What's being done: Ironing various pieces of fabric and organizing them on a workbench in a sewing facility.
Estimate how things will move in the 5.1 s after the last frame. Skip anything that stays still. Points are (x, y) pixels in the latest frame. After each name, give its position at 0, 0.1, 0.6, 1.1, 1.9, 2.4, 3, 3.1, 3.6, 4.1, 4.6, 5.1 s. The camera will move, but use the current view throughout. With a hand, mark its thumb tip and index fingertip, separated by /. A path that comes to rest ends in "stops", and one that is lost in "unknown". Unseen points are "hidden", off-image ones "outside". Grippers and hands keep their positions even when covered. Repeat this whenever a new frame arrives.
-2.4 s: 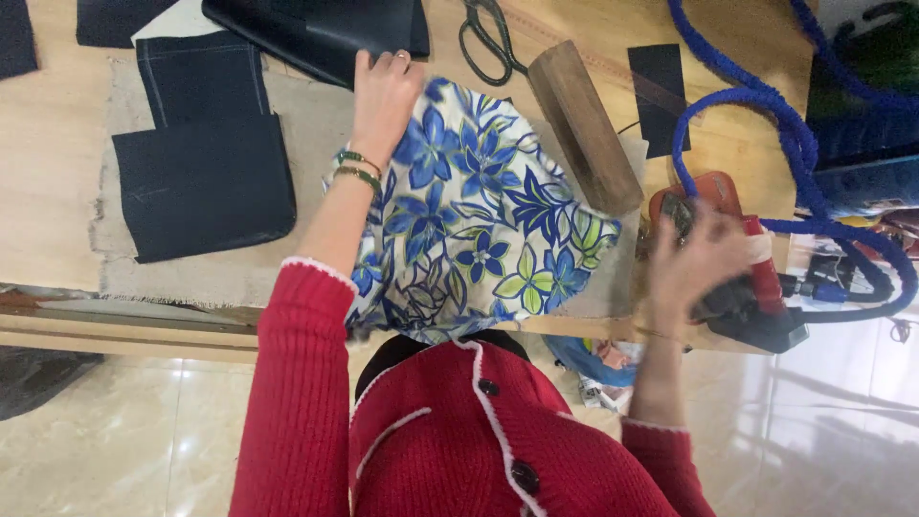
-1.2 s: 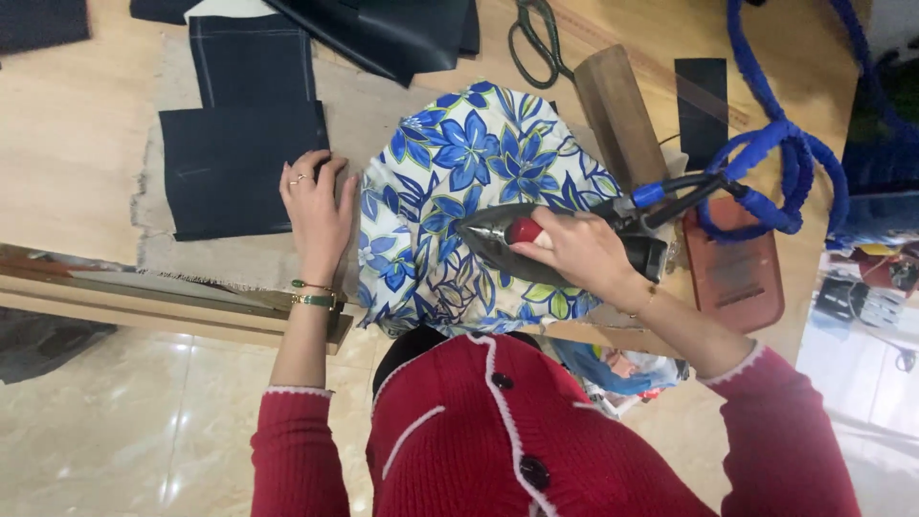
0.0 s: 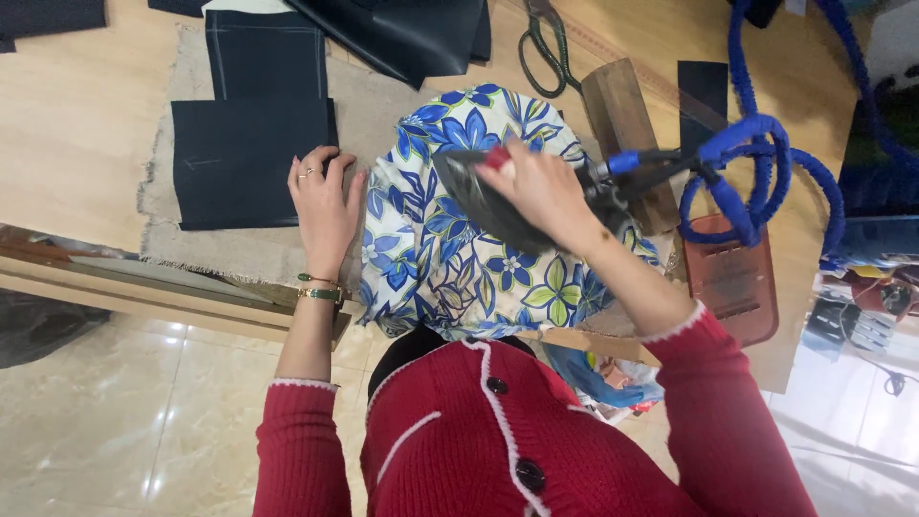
steam iron with red handle: (517, 198) (529, 215) (578, 248) (545, 218) (524, 191) (588, 252) (522, 178) (518, 154) (534, 196) (599, 247) (568, 249) (531, 142)
right hand: (473, 176)/(501, 158) (483, 198)/(509, 183) (544, 275)/(564, 247) (502, 233)/(528, 206) (480, 195)/(501, 168) (554, 285)/(575, 254) (474, 176)/(508, 153) (468, 147)/(503, 122) (489, 201)/(511, 177) (562, 271)/(579, 244) (523, 271)/(543, 244) (480, 102)/(510, 91)

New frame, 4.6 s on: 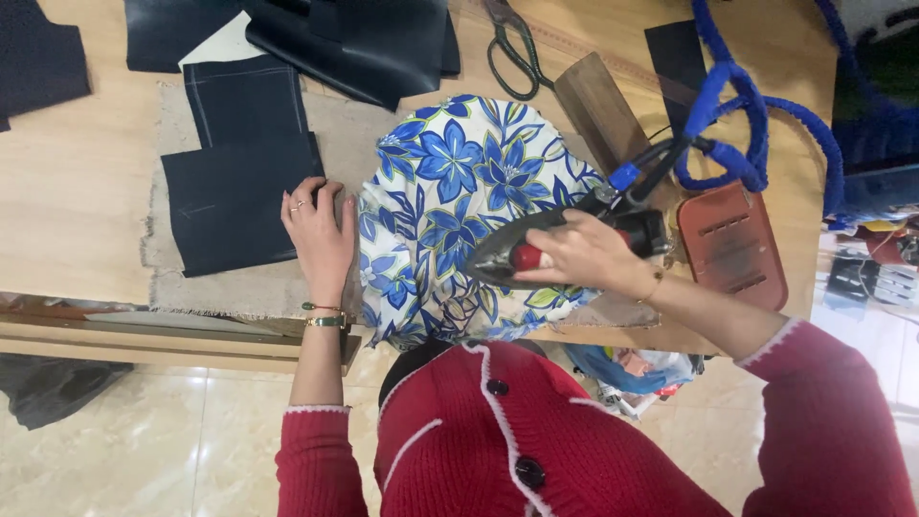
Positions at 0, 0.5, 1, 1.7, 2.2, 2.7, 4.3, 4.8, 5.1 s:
steam iron with red handle: (557, 250) (505, 151) (545, 242) (579, 252) (584, 253) (664, 284) (773, 285) stops
wooden block: (607, 126) (607, 126) (607, 126) (607, 126) (607, 126) (607, 126) (607, 126) (604, 142) (542, 239)
left hand: (349, 199)/(339, 189) (348, 196)/(341, 190) (350, 196)/(339, 188) (398, 232)/(390, 218) (477, 276)/(472, 264) (480, 310)/(463, 275) unknown
right hand: (518, 276)/(535, 247) (452, 118)/(482, 102) (503, 261)/(520, 231) (542, 281)/(559, 249) (548, 289)/(553, 249) (642, 291)/(621, 263) (643, 212)/(673, 159) (587, 163)/(617, 104) (539, 265)/(520, 232)

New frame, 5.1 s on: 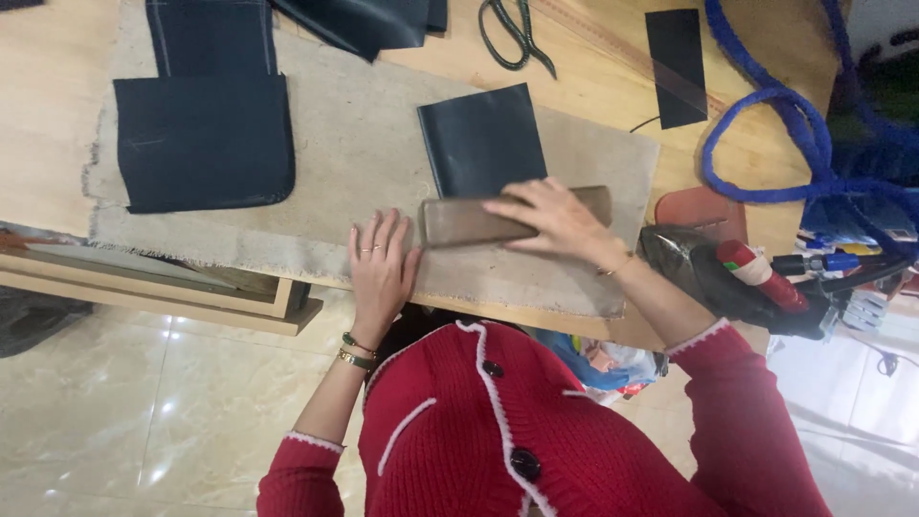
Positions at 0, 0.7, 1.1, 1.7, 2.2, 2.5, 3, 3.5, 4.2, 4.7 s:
wooden block: (514, 217) (497, 216) (446, 169) (546, 149) (599, 149) (599, 152) (599, 152) (599, 152) (576, 158) (389, 104)
black rounded pocket piece: (484, 149) (484, 149) (484, 149) (484, 149) (488, 161) (488, 154) (502, 236) (458, 235) (66, 139) (25, 136)
left hand: (421, 250)/(409, 220) (413, 244)/(400, 219) (411, 245)/(399, 222) (435, 254)/(427, 228) (455, 235)/(476, 228) (473, 220)/(476, 215) (477, 177)/(481, 168) (431, 183)/(426, 168) outside (178, 47)/(132, 40)
right hand: (505, 241)/(489, 204) (483, 237)/(474, 182) (424, 182)/(429, 124) (523, 158)/(544, 100) (564, 154)/(592, 110) (523, 234)/(520, 204) (569, 199)/(565, 186) (560, 178)/(563, 157) (550, 165)/(596, 114) (393, 149)/(374, 81)

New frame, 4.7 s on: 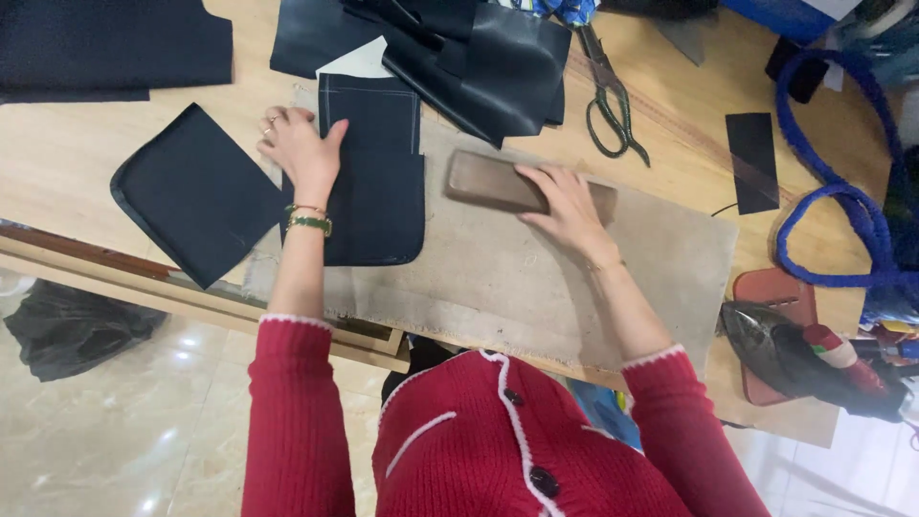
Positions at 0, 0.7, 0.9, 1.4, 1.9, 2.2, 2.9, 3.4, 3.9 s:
wooden block: (530, 188) (539, 161) stops
black pointed pocket piece with chalk lines: (370, 118) (587, 230) (608, 291) (603, 275) stops
left hand: (342, 126)/(310, 121) (559, 213)/(548, 201) (604, 242)/(597, 240) (614, 229)/(629, 204) (601, 234)/(605, 236) (587, 251)/(605, 236) (620, 307)/(625, 260) (619, 314)/(634, 275) (624, 316)/(634, 276)
right hand: (522, 223)/(519, 168) (631, 265)/(620, 218) (685, 282)/(656, 261) (660, 269)/(665, 253) (664, 289)/(656, 282) (656, 299)/(653, 285) (649, 308)/(654, 289) (649, 313)/(655, 291) (650, 198)/(643, 190)

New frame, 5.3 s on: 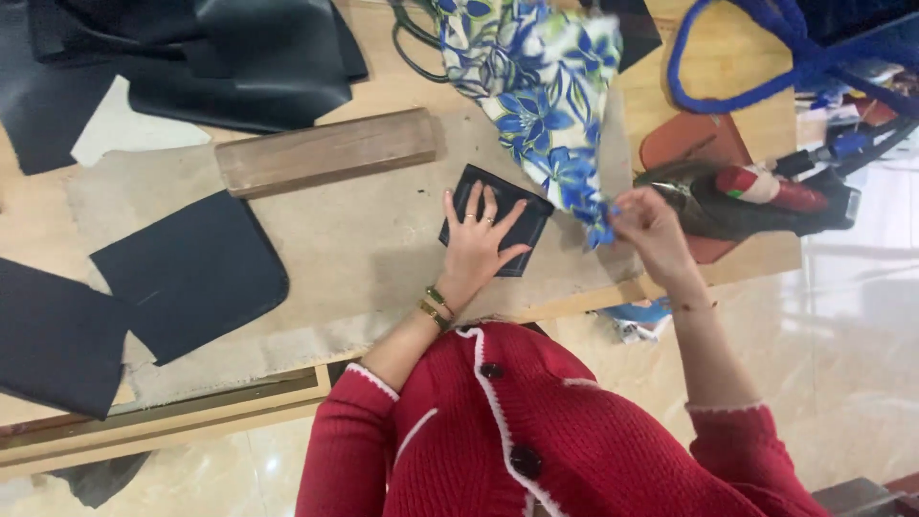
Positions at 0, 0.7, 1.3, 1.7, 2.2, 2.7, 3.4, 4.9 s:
blue floral cloth: (538, 93) (535, 133) stops
steam iron with red handle: (740, 201) (738, 204) (651, 239) (597, 226) (588, 217) (591, 214) (592, 217) (555, 201)
black pointed pocket piece with chalk lines: (495, 221) (481, 223) (475, 224) (476, 225) (486, 229) stops
left hand: (531, 247)/(526, 200) (518, 250)/(497, 233) (515, 251)/(497, 234) (509, 236)/(498, 208) (496, 220)/(474, 185) (494, 221)/(475, 186) (479, 199)/(475, 187) (455, 194)/(453, 184)
right hand: (606, 221)/(614, 200) (720, 227)/(766, 175) (650, 213)/(671, 186) (573, 220)/(602, 200) (565, 213)/(590, 193) (567, 220)/(581, 187) (568, 219)/(581, 184) (529, 188)/(553, 171)

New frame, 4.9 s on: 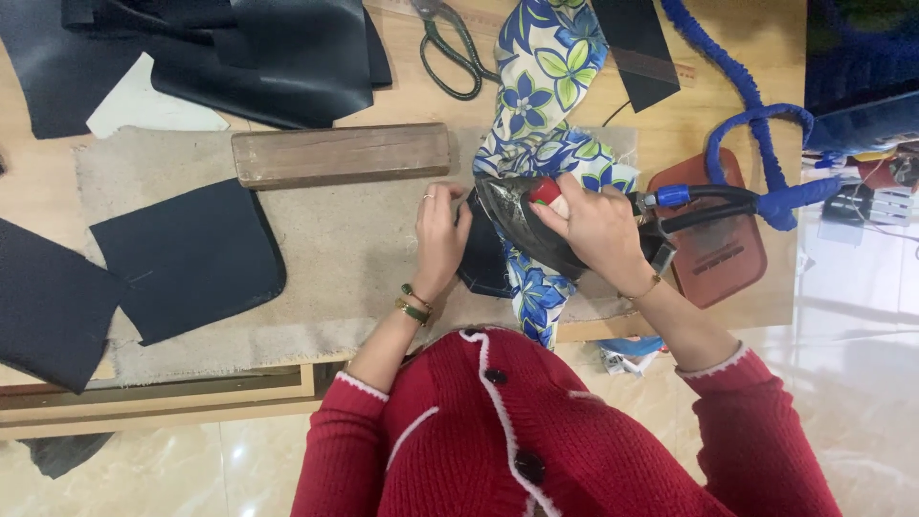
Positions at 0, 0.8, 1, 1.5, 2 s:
steam iron with red handle: (560, 224) (560, 223) (564, 227) (582, 249) (577, 246)
wooden block: (342, 155) (341, 152) (346, 159) (392, 177) (372, 176)
left hand: (463, 205)/(462, 195) (413, 180)/(407, 114) (415, 192)/(421, 131) (453, 207)/(466, 155) (434, 203)/(448, 148)
right hand: (536, 208)/(562, 195) (533, 202)/(560, 190) (541, 212)/(565, 200) (559, 237)/(587, 226) (555, 234)/(581, 222)

